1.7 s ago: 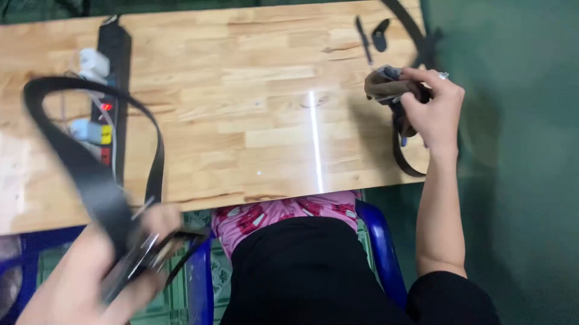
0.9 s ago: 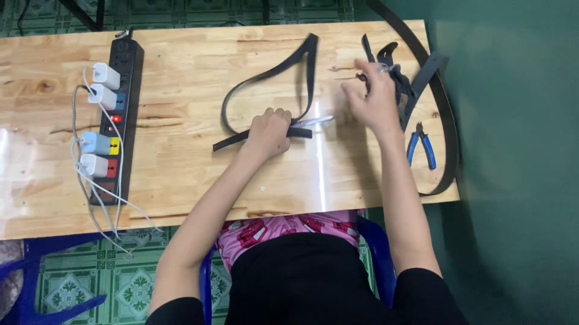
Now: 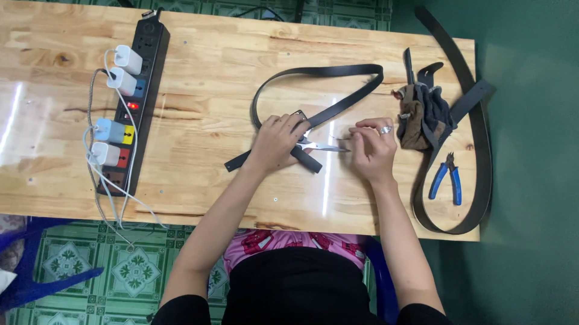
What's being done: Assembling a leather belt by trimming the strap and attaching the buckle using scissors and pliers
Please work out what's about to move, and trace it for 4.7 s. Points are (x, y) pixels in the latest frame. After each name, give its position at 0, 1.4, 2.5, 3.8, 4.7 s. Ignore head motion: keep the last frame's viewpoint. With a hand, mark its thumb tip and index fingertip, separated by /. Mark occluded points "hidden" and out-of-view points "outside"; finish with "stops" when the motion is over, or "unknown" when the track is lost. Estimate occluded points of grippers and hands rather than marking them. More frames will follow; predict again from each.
narrow black leather strap: (375, 70) (352, 51) (335, 26) (346, 22) (351, 30)
black-handled scissors: (312, 146) (348, 153) stops
silver square buckle: (299, 121) (296, 127) (342, 106) (353, 117) (353, 118)
left hand: (303, 152)/(308, 125) (290, 114)/(279, 97) (300, 107)/(302, 105) (302, 118)/(302, 83) (288, 117)/(310, 100)
right hand: (357, 130)/(352, 132) (315, 150)/(308, 141) (340, 117)/(339, 109) (340, 114)/(344, 116) (382, 109)/(374, 106)

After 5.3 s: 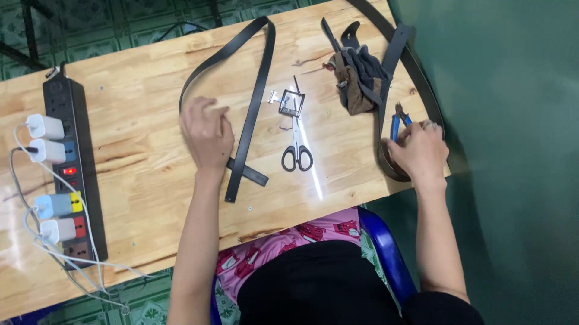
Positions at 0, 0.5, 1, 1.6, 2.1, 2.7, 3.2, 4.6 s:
narrow black leather strap: (265, 22) (265, 22) (265, 22) (249, 15) (273, 34) (245, 35) (236, 51) (308, 56)
blue-handled pliers: (401, 122) (394, 112) (260, 139) (252, 109) (256, 106) stops
left hand: (223, 118)/(230, 114) (177, 117)/(177, 104) (202, 115)/(192, 106) (234, 133)/(217, 114) (272, 157)/(276, 138) (212, 124)/(202, 103) (199, 119)/(188, 101) (180, 250)/(195, 230)
right hand: (392, 136)/(408, 134) (381, 133)/(393, 131) (267, 156)/(272, 144) (266, 116)/(264, 120) (294, 88)/(295, 60) (309, 82)/(300, 90) (291, 88)/(267, 79) (503, 5)/(500, 18)

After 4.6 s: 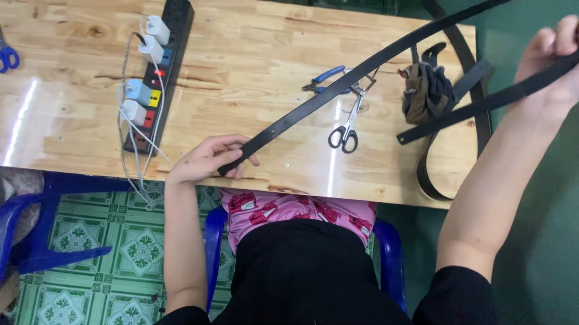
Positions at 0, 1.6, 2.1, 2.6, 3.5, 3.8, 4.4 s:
narrow black leather strap: (394, 50) (267, 32) (285, 30) (306, 33) (309, 41) (305, 43) (313, 43)
black-handled scissors: (348, 127) (348, 127) (348, 127) (334, 127) (341, 117) (387, 77) (376, 76)
left hand: (241, 150)/(256, 142) (317, 104)/(314, 98) (325, 77)/(323, 72) (315, 67)/(320, 60) (302, 70)/(305, 61) (311, 81)/(316, 60) (317, 81)/(324, 63)
right hand: outside outside (357, 48)/(356, 33) (353, 97)/(353, 96) (352, 106)/(346, 104) (379, 77)/(377, 74) (374, 77)/(377, 74)

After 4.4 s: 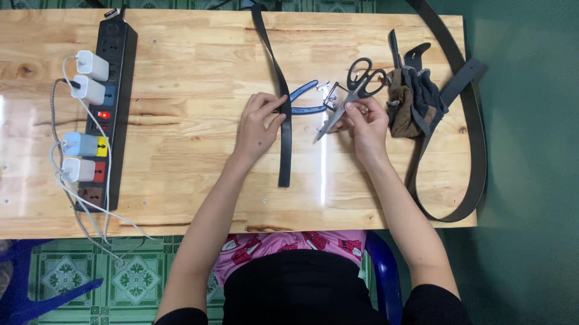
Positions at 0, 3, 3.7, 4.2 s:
narrow black leather strap: (275, 65) (264, 49) stops
black-handled scissors: (350, 97) (324, 121) stops
left hand: (282, 114)/(288, 95) (296, 108)/(293, 91) (287, 116)/(284, 99) (284, 120)/(283, 102)

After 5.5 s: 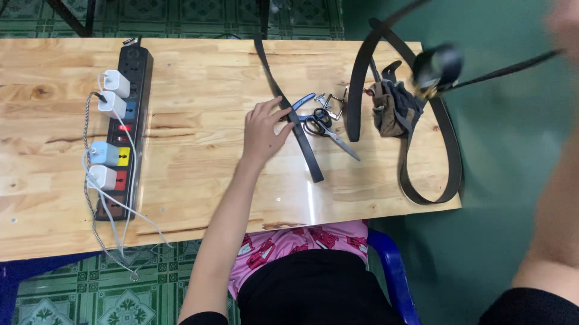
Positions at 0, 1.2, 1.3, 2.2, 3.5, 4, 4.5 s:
thin black leather offcut: (374, 70) (374, 70) (374, 70) (374, 70) (366, 61) (309, 132) (321, 124)
left hand: (293, 126)/(291, 111) (278, 122)/(274, 110) (274, 122)/(271, 108) (288, 109)/(290, 106) (271, 110)/(270, 107) (306, 136)/(303, 117) (294, 146)/(294, 136)

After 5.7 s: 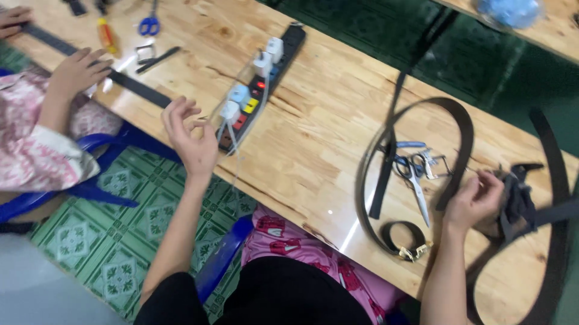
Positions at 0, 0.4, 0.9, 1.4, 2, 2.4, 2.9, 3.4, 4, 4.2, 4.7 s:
narrow black leather strap: (395, 99) (395, 99) (400, 104) (394, 109) (393, 110) (393, 111) stops
black-handled scissors: (414, 181) (414, 181) (414, 181) (418, 182) (437, 135) (431, 142) (440, 142) (426, 143) (423, 143) (424, 144) (411, 151)
left hand: (205, 122)/(196, 102) (346, 162)/(360, 162) (406, 154)/(412, 144) (395, 154)/(397, 144) (394, 154)/(401, 137) (397, 149)/(405, 132) (397, 147)/(401, 131) stops
right hand: (479, 178)/(482, 174) (489, 181)/(481, 179) (484, 175)/(481, 179) (428, 191)/(435, 189) (420, 143)/(432, 137) (422, 139)/(432, 138) (431, 134)/(446, 131) (412, 132)/(420, 133) (411, 130)/(417, 131) (412, 130)/(417, 131) (404, 134)/(407, 134)

